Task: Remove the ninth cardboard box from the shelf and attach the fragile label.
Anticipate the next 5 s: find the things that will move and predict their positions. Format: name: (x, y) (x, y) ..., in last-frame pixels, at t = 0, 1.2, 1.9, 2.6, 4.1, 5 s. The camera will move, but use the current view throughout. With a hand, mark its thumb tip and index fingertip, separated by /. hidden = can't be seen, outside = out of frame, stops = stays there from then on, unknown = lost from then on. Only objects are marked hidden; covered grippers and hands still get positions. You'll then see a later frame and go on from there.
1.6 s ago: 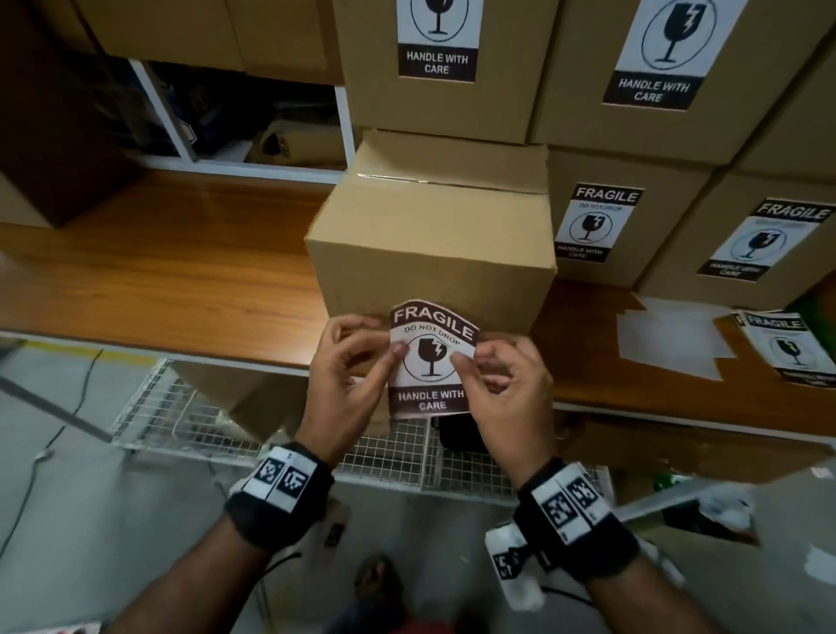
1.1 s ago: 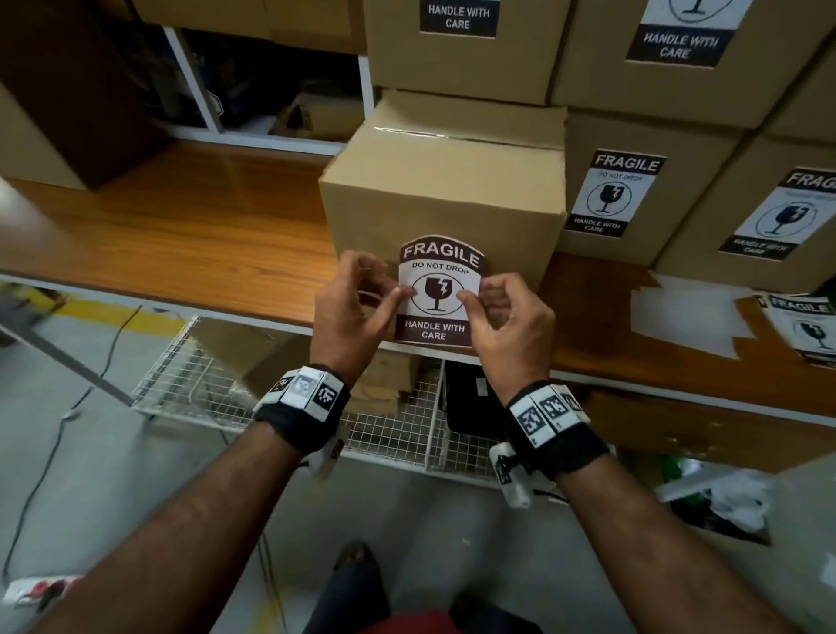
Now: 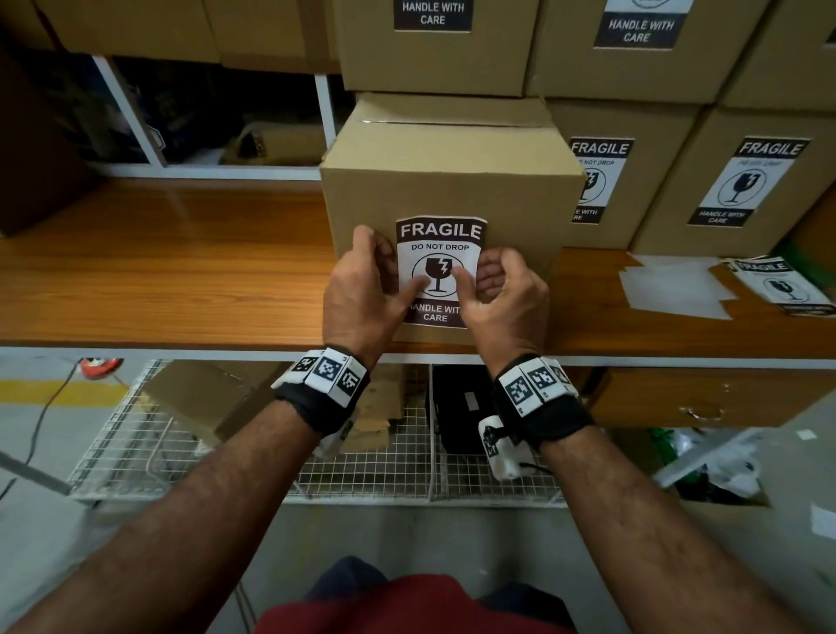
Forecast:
fragile label sticker: (439, 271) (442, 266) (442, 266) (441, 264) (443, 260) (441, 243)
left hand: (429, 279)/(387, 256) (414, 205)/(398, 160) (411, 215)/(393, 158) (409, 202)/(392, 161) (403, 204)/(391, 161) (361, 159)/(387, 157)
right hand: (456, 265)/(478, 264) (458, 237)/(509, 169) (487, 198)/(517, 161) (449, 386)/(442, 330) (416, 343)/(389, 296) (430, 296)/(389, 252)

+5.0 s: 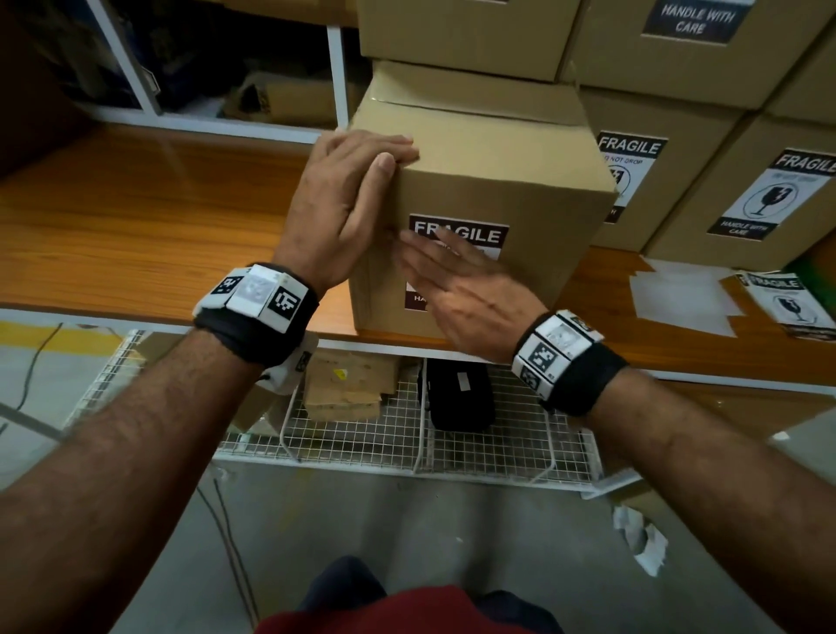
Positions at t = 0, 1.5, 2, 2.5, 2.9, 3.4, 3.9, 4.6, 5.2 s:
taped cardboard box: (473, 196) (484, 163) outside hidden hidden outside outside outside outside
fragile label sticker: (455, 248) (456, 258) outside hidden outside outside outside outside outside
left hand: (378, 154)/(405, 151) (395, 264)/(356, 138) outside unknown
right hand: (437, 298)/(398, 250) (511, 252)/(566, 150) outside unknown

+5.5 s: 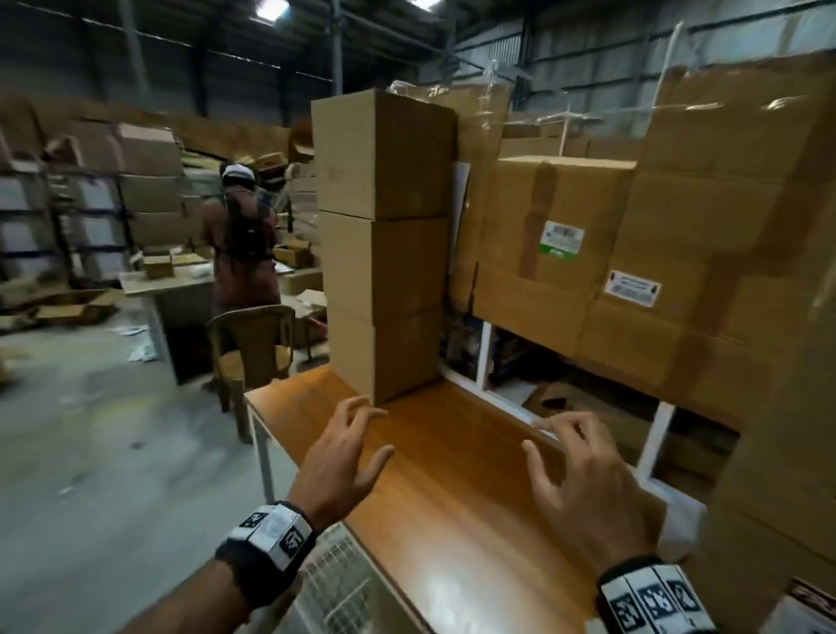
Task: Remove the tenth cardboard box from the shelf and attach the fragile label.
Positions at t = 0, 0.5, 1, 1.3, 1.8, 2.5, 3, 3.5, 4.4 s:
taped cardboard box: (383, 157) (383, 157) (383, 157) (383, 157) (376, 160) (434, 144) (481, 409) (552, 483) (559, 478)
left hand: (396, 449)/(388, 414) (321, 348)/(312, 325) (323, 222)/(310, 196) (333, 187)/(312, 167) (329, 173)/(319, 163) (345, 182)/(339, 162) (410, 424)/(422, 398) (461, 511)/(474, 484) (477, 507)/(472, 497)
right hand: (526, 448)/(532, 428) (403, 360)/(409, 345) (368, 224)/(382, 189) (358, 182)/(377, 143) (363, 176)/(386, 138) (393, 190)/(434, 139) (486, 483)/(539, 453) (575, 606)/(625, 583) (613, 613)/(641, 595)

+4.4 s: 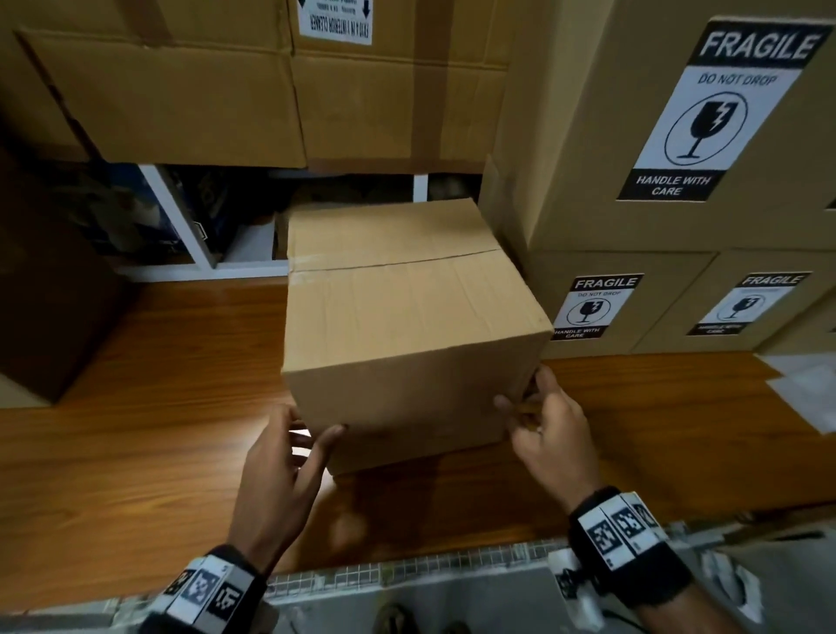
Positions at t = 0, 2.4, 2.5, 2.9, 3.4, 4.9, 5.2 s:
taped cardboard box: (408, 333) hidden hidden (430, 334) stops
fragile label sticker: hidden outside outside outside outside (563, 528) (575, 534)
right hand: (500, 405)/(511, 374) outside outside outside outside (547, 479)/(526, 439) (554, 490)/(545, 481)

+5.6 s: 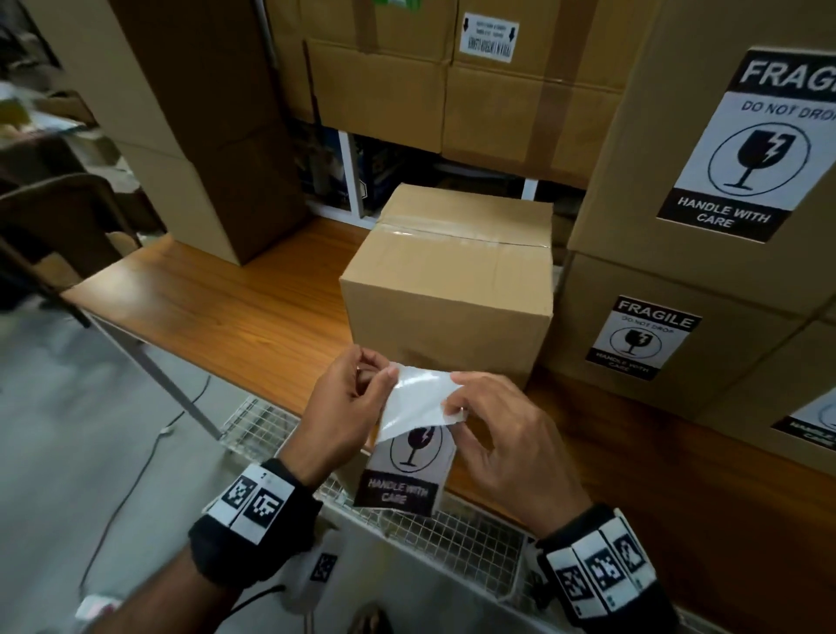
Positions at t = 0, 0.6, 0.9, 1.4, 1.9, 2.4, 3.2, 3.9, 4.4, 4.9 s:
fragile label sticker: (411, 444) (395, 424) (343, 392) (349, 380) (357, 388) (371, 387) (430, 389) (430, 367) stops
white label backing paper: (398, 379) (383, 363) (310, 363) (324, 298) hidden hidden hidden hidden hidden hidden
left hand: (392, 366)/(388, 367) (376, 392)/(370, 349) (294, 366)/(292, 354) (307, 302)/(304, 287) (349, 287)/(358, 255) (351, 422)/(369, 360) (411, 364)/(409, 359) (414, 345)/(398, 328) (417, 344)/(394, 322) (420, 341)/(403, 272)
right hand: (449, 422)/(449, 408) (431, 405)/(415, 383) (394, 392)/(364, 353) (392, 397)/(366, 371) (390, 420)/(372, 394) (402, 393)/(389, 378) (455, 392)/(466, 386) (453, 378)/(469, 378) (454, 371)/(469, 370) (451, 367)/(465, 367)

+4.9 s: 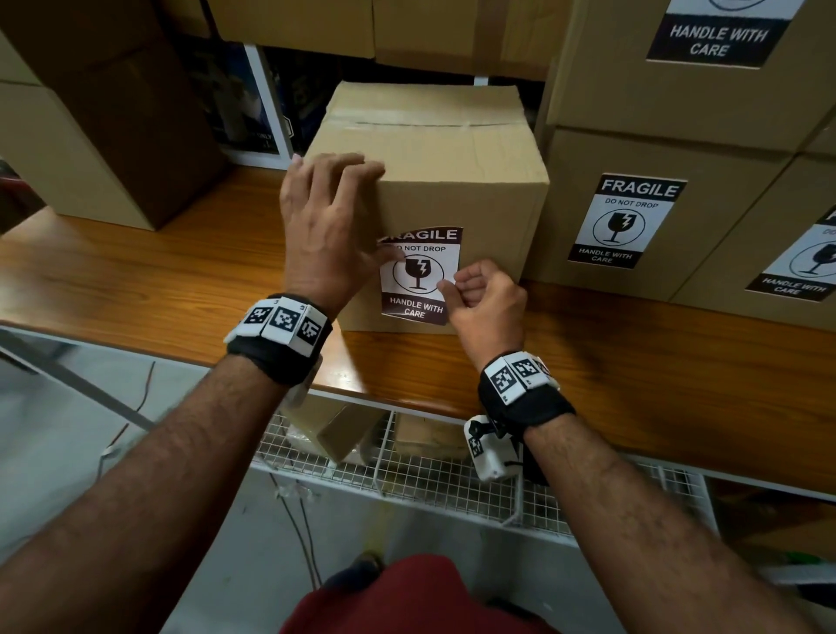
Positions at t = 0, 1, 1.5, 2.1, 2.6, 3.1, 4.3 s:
fragile label sticker: (419, 275) (418, 265) (417, 265) (421, 262) (420, 260) (420, 254) (416, 247)
left hand: (402, 253)/(370, 169) (418, 216)/(373, 178) (415, 225)/(379, 171) (413, 213)/(379, 170) (414, 219)/(383, 160) (409, 212)/(382, 161) (365, 161)/(382, 154)
right hand: (439, 281)/(455, 278) (449, 200)/(477, 167) (456, 256)/(463, 217) (447, 225)/(482, 172) (483, 298)/(438, 259) (484, 342)/(446, 325) (411, 313)/(371, 288)

